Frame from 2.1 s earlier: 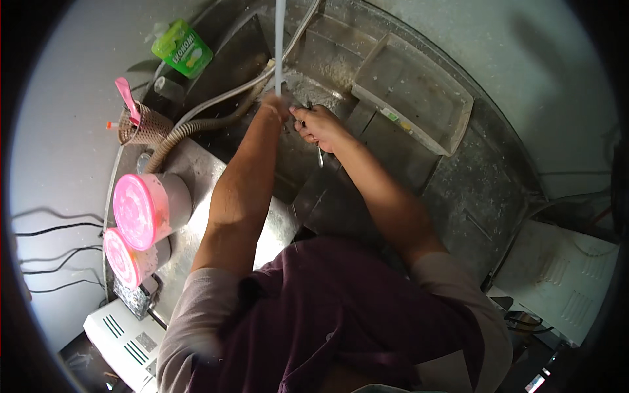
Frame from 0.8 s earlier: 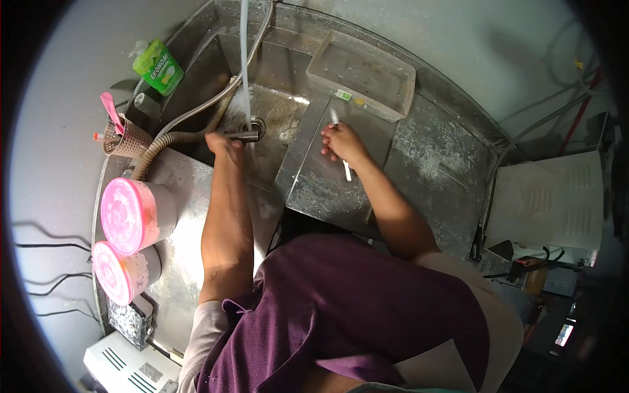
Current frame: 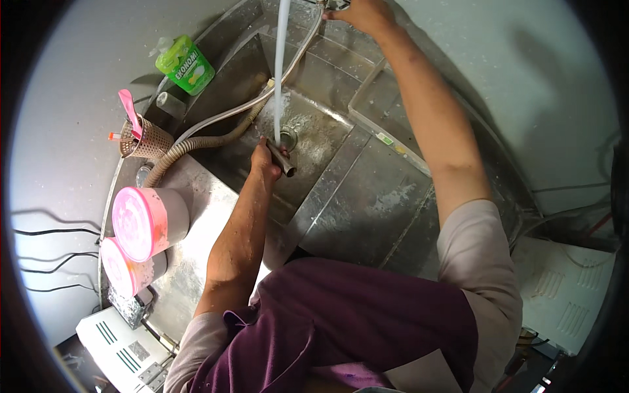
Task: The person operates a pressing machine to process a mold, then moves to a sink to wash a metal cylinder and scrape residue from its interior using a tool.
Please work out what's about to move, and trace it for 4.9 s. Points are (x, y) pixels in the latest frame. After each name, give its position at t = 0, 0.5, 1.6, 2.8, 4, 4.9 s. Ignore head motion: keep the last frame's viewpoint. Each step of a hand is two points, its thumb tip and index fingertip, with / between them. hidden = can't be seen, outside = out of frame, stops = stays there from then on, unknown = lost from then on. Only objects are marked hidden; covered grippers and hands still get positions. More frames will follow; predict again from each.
hollow metal cylinder: (280, 158) (285, 155) (264, 127) (269, 156) (280, 143) (277, 154)
double-ended spatula knife with dark handle: (342, 5) hidden (339, 121) (376, 161) (354, 175) (389, 167)
left hand: (261, 131)/(275, 136) (269, 132)/(279, 133) (284, 130)/(274, 121) (314, 147)/(296, 146) (316, 133)/(302, 143) (307, 150)/(290, 146)
right hand: (334, 7)/outside outside (358, 128)/(327, 108) (354, 165)/(340, 125) (321, 167)/(329, 169) (340, 179)/(342, 158)

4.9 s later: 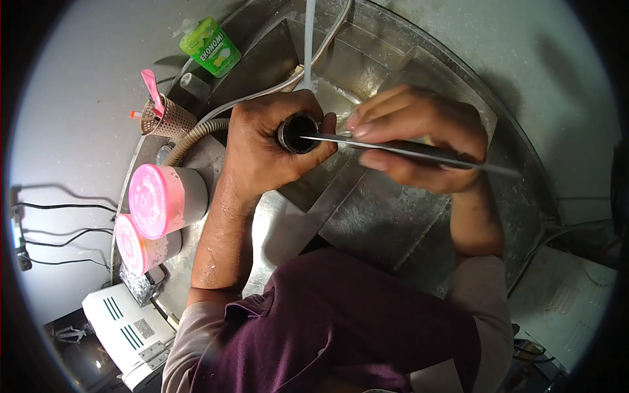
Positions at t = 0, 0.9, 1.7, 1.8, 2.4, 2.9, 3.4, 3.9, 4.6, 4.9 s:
hollow metal cylinder: (299, 134) (302, 122) (305, 130) (304, 127) (304, 124) (300, 113) (303, 118) (297, 118) (308, 121) (293, 116)
double-ended spatula knife with dark handle: (418, 150) (377, 151) (374, 159) (378, 156) (386, 167) (382, 157) (392, 174) (382, 161) (384, 153) (414, 150)
left hand: (331, 132)/(314, 126) (311, 117)/(307, 101) (302, 137)/(317, 103) (301, 136)/(318, 106) (314, 130)/(316, 98) (319, 99)/(318, 75) (316, 114)/(321, 89) (304, 104)/(308, 85) (317, 104)/(317, 87) (314, 115)/(306, 85)
right hand: (365, 161)/(368, 136) (336, 137)/(341, 126) (337, 136)/(339, 139) (336, 139)/(344, 140) (357, 150)/(358, 130) (340, 137)/(336, 136) (345, 153)/(343, 134) (338, 156)/(341, 139) (360, 148)/(356, 147) (410, 138)/(396, 131)

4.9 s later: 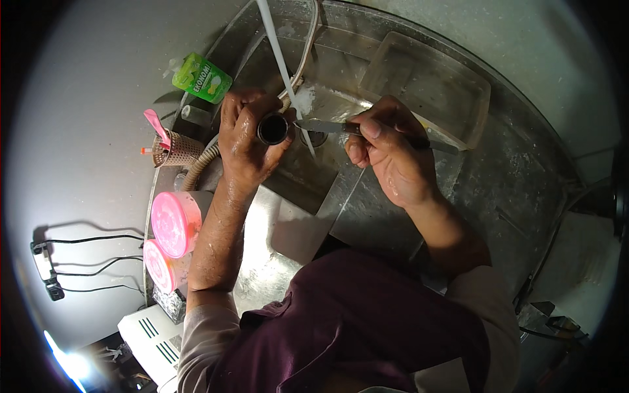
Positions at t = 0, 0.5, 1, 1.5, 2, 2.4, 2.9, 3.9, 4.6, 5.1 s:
hollow metal cylinder: (272, 128) (268, 157) (260, 138) (252, 140) (257, 141) (253, 137) (253, 140) (201, 157) (190, 136) (194, 107)
double-ended spatula knife with dark handle: (383, 135) (400, 166) (411, 141) (395, 148) (298, 129) (357, 155) (345, 161) (395, 179) (388, 82) (328, 163)
left hand: (293, 122)/(276, 98) (294, 119)/(270, 112) (285, 108)/(268, 103) (294, 117)/(263, 104) (301, 132)/(273, 105) (296, 135)/(276, 99) (287, 124)/(266, 111) (244, 104)/(209, 104) (221, 90)/(204, 83) (148, 88)/(166, 83)
right hand: (375, 124)/(362, 121) (377, 178)/(386, 143) (422, 151)/(420, 116) (421, 191)/(410, 128) (300, 144)/(250, 126) (308, 163)/(265, 147) (299, 161)/(297, 162) (432, 230)/(466, 154) (446, 123)/(381, 83) (323, 175)/(321, 166)

